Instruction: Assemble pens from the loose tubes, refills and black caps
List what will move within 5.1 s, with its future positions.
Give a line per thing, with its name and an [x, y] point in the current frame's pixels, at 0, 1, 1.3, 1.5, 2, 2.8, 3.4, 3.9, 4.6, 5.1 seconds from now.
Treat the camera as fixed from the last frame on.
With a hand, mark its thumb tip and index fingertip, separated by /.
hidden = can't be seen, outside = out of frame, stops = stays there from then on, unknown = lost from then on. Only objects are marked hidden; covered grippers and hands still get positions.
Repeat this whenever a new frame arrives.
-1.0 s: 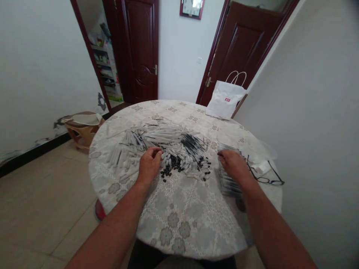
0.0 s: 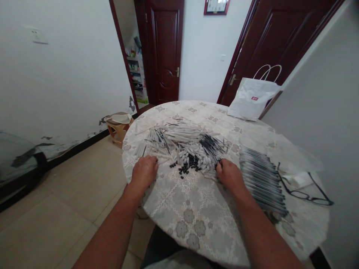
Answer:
translucent pen tube: [150, 158] [180, 141] [181, 143] [180, 143] [181, 144] [190, 151] [183, 148] [183, 147] [187, 150] [188, 150]
thin black pen refill: [217, 160] [231, 148] [230, 148] [229, 148] [228, 148] [202, 157] hidden hidden hidden hidden
small black pen cap: hidden hidden hidden hidden hidden hidden hidden [196, 164] [205, 160] [212, 156]
left hand: [156, 165]/[156, 163] [187, 141]/[184, 141] [183, 141]/[184, 142] [183, 140]/[183, 142] [185, 142]/[185, 143] [196, 151]/[198, 154] [186, 144]/[187, 146] [186, 145]/[186, 146] [193, 149]/[193, 149] [193, 149]/[193, 149]
right hand: [219, 165]/[220, 167] [230, 153]/[230, 152] [230, 152]/[227, 153] [229, 152]/[225, 154] [229, 152]/[225, 154] [209, 165]/[207, 162] [198, 171]/[196, 170] [197, 172]/[197, 173] unknown

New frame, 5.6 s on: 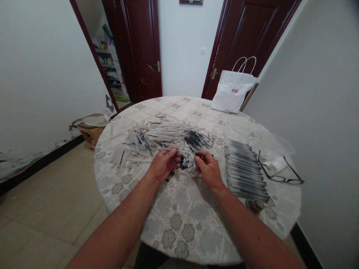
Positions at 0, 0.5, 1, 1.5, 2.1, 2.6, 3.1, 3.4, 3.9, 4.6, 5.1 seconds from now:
translucent pen tube: [170, 150] [172, 151] [173, 152] [175, 153] [176, 154] [177, 154] [177, 155] [177, 156] stops
left hand: [177, 150]/[178, 149] [181, 153]/[181, 152] [181, 153]/[182, 152] [182, 154]/[183, 154] [182, 154]/[183, 155] [183, 156]/[184, 156] stops
right hand: [195, 157]/[195, 155] [193, 158]/[194, 156] [193, 159]/[194, 156] [194, 160]/[194, 156] [194, 161]/[194, 158] [195, 161]/[194, 163] [195, 162]/[194, 165] [194, 163]/[195, 160] [196, 162]/[194, 165] stops

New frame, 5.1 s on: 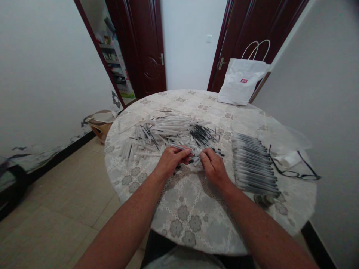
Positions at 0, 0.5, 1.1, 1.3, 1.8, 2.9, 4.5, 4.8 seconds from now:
translucent pen tube: [186, 149] [183, 149] [190, 148] [191, 148] [190, 148] [184, 146] [248, 145] [247, 148]
left hand: [191, 150]/[191, 152] [191, 152]/[192, 156] [178, 153]/[178, 150] [181, 157]/[178, 153] [178, 151]/[179, 146] [170, 139]/[169, 139] [172, 141]/[172, 141] [171, 147]/[170, 145]
right hand: [202, 154]/[201, 161] [198, 156]/[196, 157] [205, 152]/[203, 150] [205, 152]/[203, 149] [205, 152]/[203, 151] [199, 158]/[196, 156] [251, 150]/[250, 150] [259, 152]/[256, 151]

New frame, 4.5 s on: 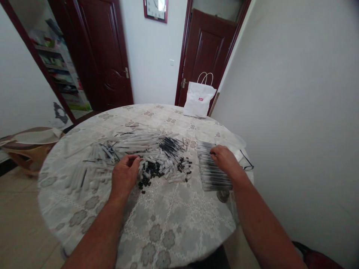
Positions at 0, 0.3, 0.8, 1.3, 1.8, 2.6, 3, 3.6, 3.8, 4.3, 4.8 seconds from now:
translucent pen tube: hidden hidden hidden hidden hidden [112, 177] [112, 174] [130, 164] [126, 156] [127, 156] [130, 158]
thin black pen refill: hidden hidden hidden [165, 152] [174, 155] [171, 159] [169, 160] [165, 155] [164, 155] [159, 159] [156, 160]
left hand: [140, 158]/[140, 159] [140, 164]/[139, 162] [142, 168]/[139, 166] [146, 170]/[144, 169] [135, 169]/[137, 165] [116, 182]/[116, 177] [112, 183]/[113, 177] [132, 163]/[132, 157] [133, 155]/[132, 150] [117, 154]/[122, 154] [128, 155]/[131, 157]
right hand: [211, 155]/[210, 155] [217, 156]/[215, 156] [194, 156]/[193, 156] [167, 154]/[171, 155] [177, 158]/[180, 160] [175, 162]/[174, 162] [174, 163]/[173, 162] [175, 161]/[172, 160] [175, 160]/[173, 160] [172, 163]/[170, 163] [171, 164]/[168, 164]

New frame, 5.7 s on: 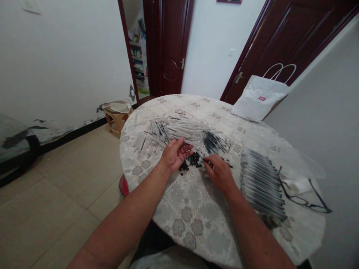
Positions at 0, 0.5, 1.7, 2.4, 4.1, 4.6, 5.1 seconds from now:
translucent pen tube: [181, 143] [176, 140] [192, 149] [191, 149] [193, 149] [195, 151] [198, 147]
small black pen cap: hidden [198, 162] [203, 155] [204, 157] [205, 157] [206, 158] hidden
left hand: [184, 138]/[183, 142] [179, 136]/[177, 139] [196, 147]/[192, 146] [199, 150]/[194, 149] [199, 151]/[196, 150] [200, 152]/[197, 152] [180, 136]/[183, 141]
right hand: [204, 162]/[202, 161] [199, 167]/[197, 168] [205, 157]/[204, 155] [207, 156]/[205, 158] [208, 158]/[207, 158] [209, 158]/[206, 164] [212, 157]/[208, 153]

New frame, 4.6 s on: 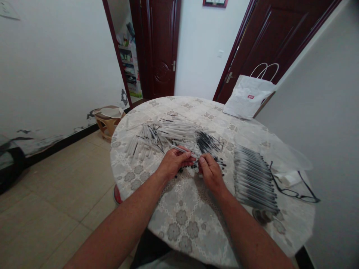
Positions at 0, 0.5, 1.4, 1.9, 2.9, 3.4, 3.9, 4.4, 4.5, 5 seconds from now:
left hand: [192, 153]/[189, 153] [171, 139]/[175, 144] [165, 163]/[165, 163] [165, 162]/[167, 162] [176, 143]/[172, 140] [173, 141]/[170, 139] [176, 142]/[173, 141] [177, 142]/[175, 141] stops
right hand: [201, 159]/[199, 165] [204, 158]/[200, 154] [206, 157]/[204, 154] [205, 158]/[203, 154] [205, 159]/[202, 154] [203, 160]/[200, 156] [203, 160]/[200, 155] [199, 163]/[194, 157] [198, 163]/[194, 158] [197, 158]/[193, 163]

